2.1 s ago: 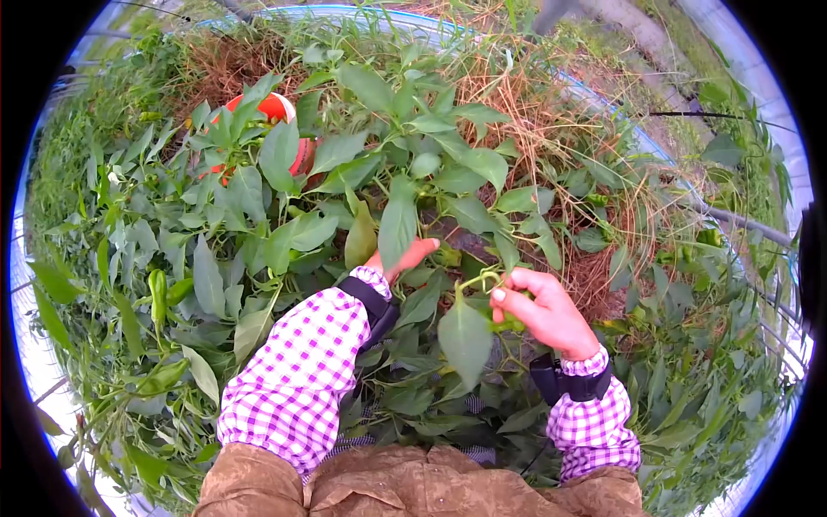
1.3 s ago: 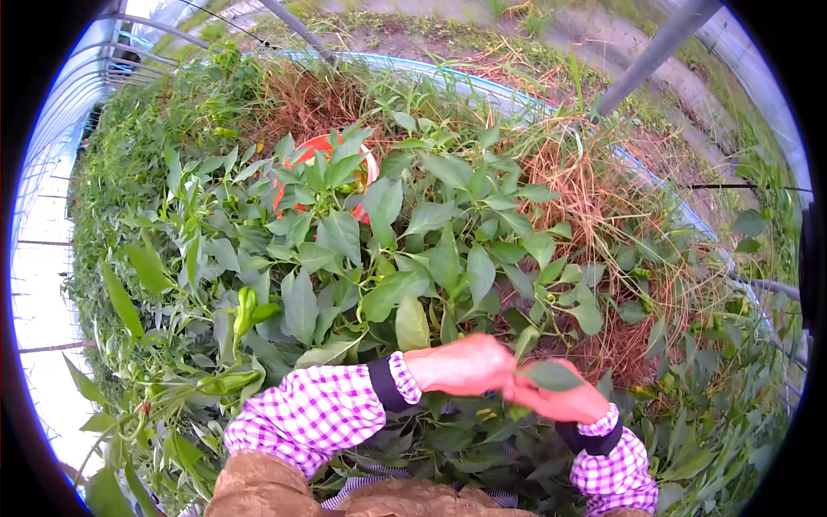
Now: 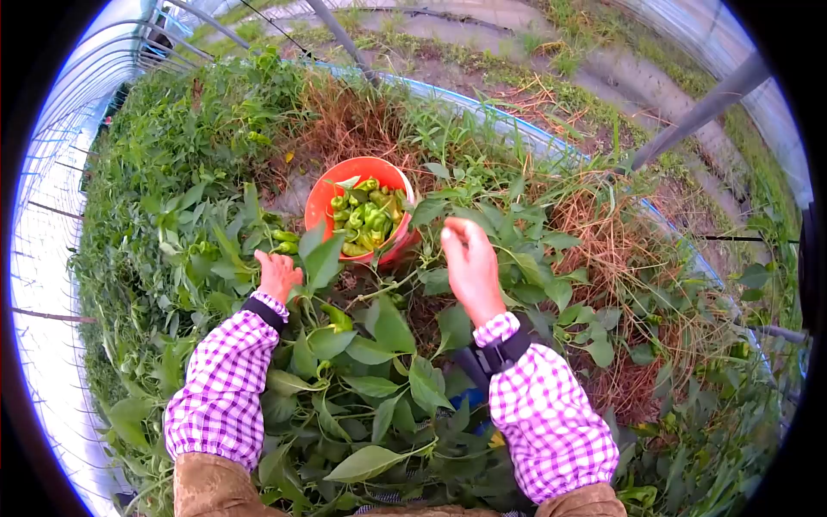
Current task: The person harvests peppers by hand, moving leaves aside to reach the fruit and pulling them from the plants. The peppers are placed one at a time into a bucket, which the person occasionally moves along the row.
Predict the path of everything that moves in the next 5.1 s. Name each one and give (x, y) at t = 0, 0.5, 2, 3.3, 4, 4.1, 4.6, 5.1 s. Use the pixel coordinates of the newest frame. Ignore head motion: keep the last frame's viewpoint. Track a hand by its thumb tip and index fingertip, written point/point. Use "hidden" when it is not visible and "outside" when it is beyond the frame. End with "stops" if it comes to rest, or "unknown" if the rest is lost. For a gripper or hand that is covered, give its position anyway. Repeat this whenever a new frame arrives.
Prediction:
orange plastic bucket: (363, 212) (378, 201) (594, 229) (598, 306) (599, 302) (592, 298) (612, 315) (578, 298)
left hand: (296, 276)/(291, 271) (394, 244)/(395, 248) (616, 278)/(605, 269) (489, 436)/(499, 403) (425, 439)/(473, 410) (420, 436)/(477, 415) (564, 358)/(568, 353) (567, 314)/(565, 304)
right hand: (445, 227)/(451, 217) (531, 331)/(554, 296) outside/(499, 514) (491, 504)/(490, 498) (587, 329)/(607, 322) (590, 313)/(611, 314) (561, 360)/(557, 360) (583, 393)/(582, 391)

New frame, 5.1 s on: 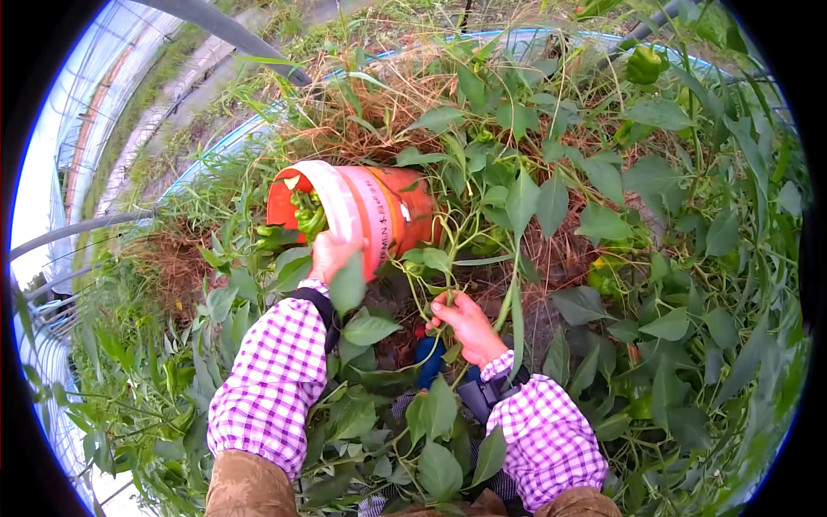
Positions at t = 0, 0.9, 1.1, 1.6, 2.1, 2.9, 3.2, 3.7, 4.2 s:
orange plastic bucket: (355, 217) (299, 210) (327, 191) (394, 196) (405, 197) stops
small green pepper: hidden (466, 328) (466, 328) (466, 328) (466, 328) (439, 313) hidden hidden hidden
left hand: (364, 239)/(360, 229) (290, 215)/(281, 198) (332, 203)/(320, 188) (464, 232)/(457, 222) (494, 275)/(501, 262) (423, 314)/(444, 305) (431, 329)/(434, 321) (421, 180)/(415, 175) (499, 259)/(497, 246)
right hand: (433, 303)/(435, 299) (500, 347)/(495, 334) (500, 357)/(500, 351) (496, 364)/(495, 358) (492, 364)/(489, 358) (477, 303)/(476, 299) (473, 300)/(472, 297) (478, 303)/(479, 299) (471, 315)/(467, 301)

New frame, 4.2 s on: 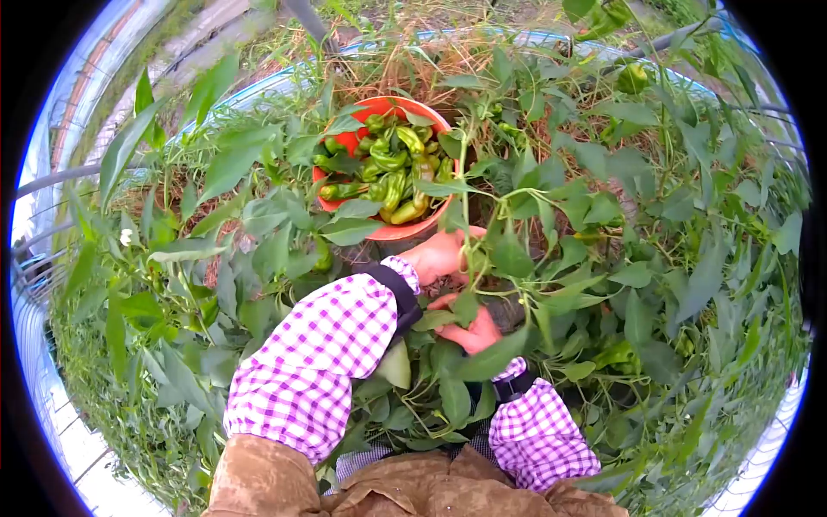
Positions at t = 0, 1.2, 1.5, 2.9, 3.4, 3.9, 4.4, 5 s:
slender green pepper: hidden hidden hidden hidden outside (94, 169) hidden hidden
left hand: (484, 258)/(486, 241) (409, 220)/(442, 236) (388, 210)/(449, 229) (466, 291)/(474, 255) outside (231, 69)/(252, 45) (376, 36)/(366, 42) (295, 333)/(290, 297)
right hand: (437, 323)/(435, 304) (496, 270)/(488, 254) (489, 269)/(486, 258) (420, 29)/(412, 44) outside/(289, 4) (289, 71)/(307, 79) (516, 1)/(505, 11) (583, 45)/(546, 47)

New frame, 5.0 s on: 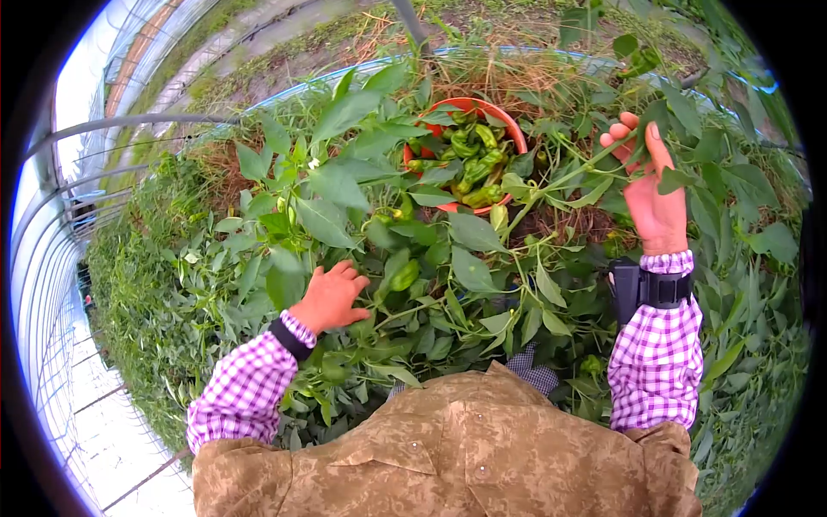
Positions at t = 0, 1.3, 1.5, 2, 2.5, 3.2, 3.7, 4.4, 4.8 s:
short green pepper: hidden hidden hidden hidden hidden (605, 161) (584, 172) (555, 188) hidden
left hand: (368, 314)/(365, 281) (357, 301)/(369, 289) (381, 287)/(396, 273) (455, 227)/(454, 219) (451, 227)/(452, 221) (577, 162)/(576, 158) (602, 189)/(597, 186) (598, 173)/(595, 172) (527, 146)/(528, 135)
right hand: (652, 124)/(622, 115) (476, 236)/(486, 208) (425, 283)/(426, 251) (464, 280)/(455, 260) (581, 177)/(591, 170) (624, 183)/(616, 178) (613, 192)/(609, 189) (608, 178)/(607, 183) (597, 225)/(595, 226)

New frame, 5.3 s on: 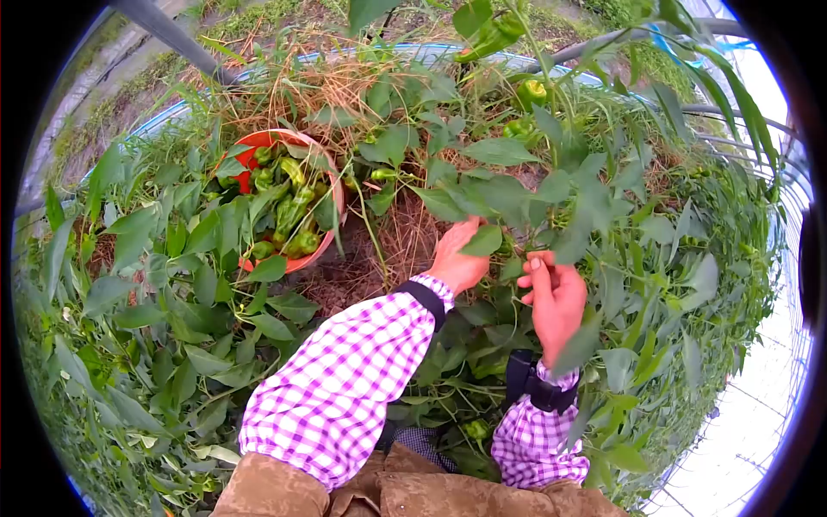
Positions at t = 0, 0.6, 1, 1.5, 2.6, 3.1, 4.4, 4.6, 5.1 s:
plump green pepper: (519, 132) (519, 132) (519, 132) (519, 132) (519, 132) (449, 143) hidden hidden (279, 209)
left hand: (487, 236)/(492, 229) (472, 287)/(472, 275) (457, 296)/(453, 298) (280, 211)/(283, 200) (425, 212)/(428, 202) (438, 164)/(444, 155) (472, 169)/(473, 163) (451, 149)/(454, 161) (275, 151)/(276, 147)
right hand: (532, 259)/(527, 258) (486, 290)/(486, 276) (480, 273)/(485, 263) (495, 201)/(508, 181) (560, 126)/(563, 123) (527, 145)/(515, 136) (507, 169)/(506, 158) (507, 180)/(498, 165) (598, 147)/(606, 141)

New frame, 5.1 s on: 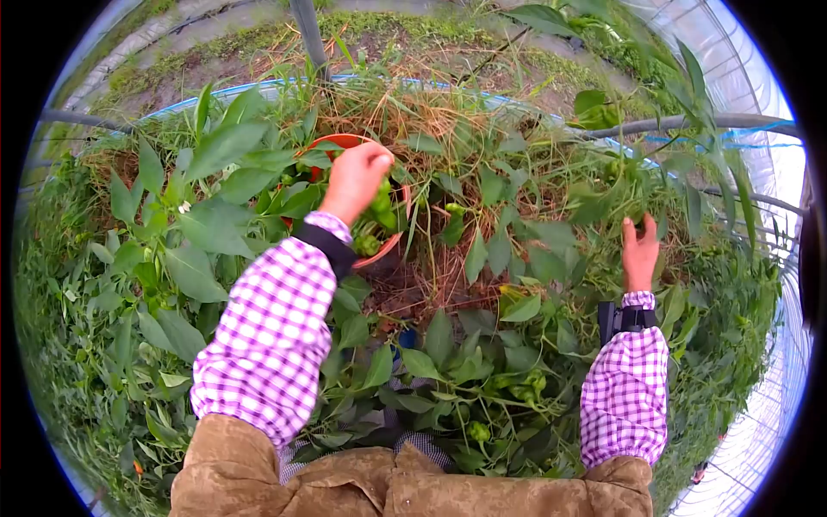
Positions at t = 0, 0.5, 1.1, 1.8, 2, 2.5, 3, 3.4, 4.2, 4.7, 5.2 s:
long green pepper with orange tip: hidden hidden hidden hidden hidden hidden (502, 370) (502, 370) (502, 370) (490, 406) (532, 464)
left hand: (387, 155)/(385, 152) (440, 314)/(445, 292) (504, 320)/(512, 315) (502, 319)/(496, 315) (492, 316)/(493, 312) (387, 196)/(392, 175) (466, 395)/(479, 375) (450, 403)/(468, 389) (424, 423)/(442, 406) (411, 422)/(434, 414) (424, 422)/(443, 413)
right hand: (629, 215)/(635, 211) (502, 326)/(503, 317) (522, 373)/(528, 371) (533, 365)/(538, 357) (528, 358)/(532, 348) (537, 359)/(540, 347) (536, 398)/(537, 392) (564, 422)/(566, 412) (488, 426)/(487, 419) (473, 441)/(479, 430) (479, 471)/(492, 454)

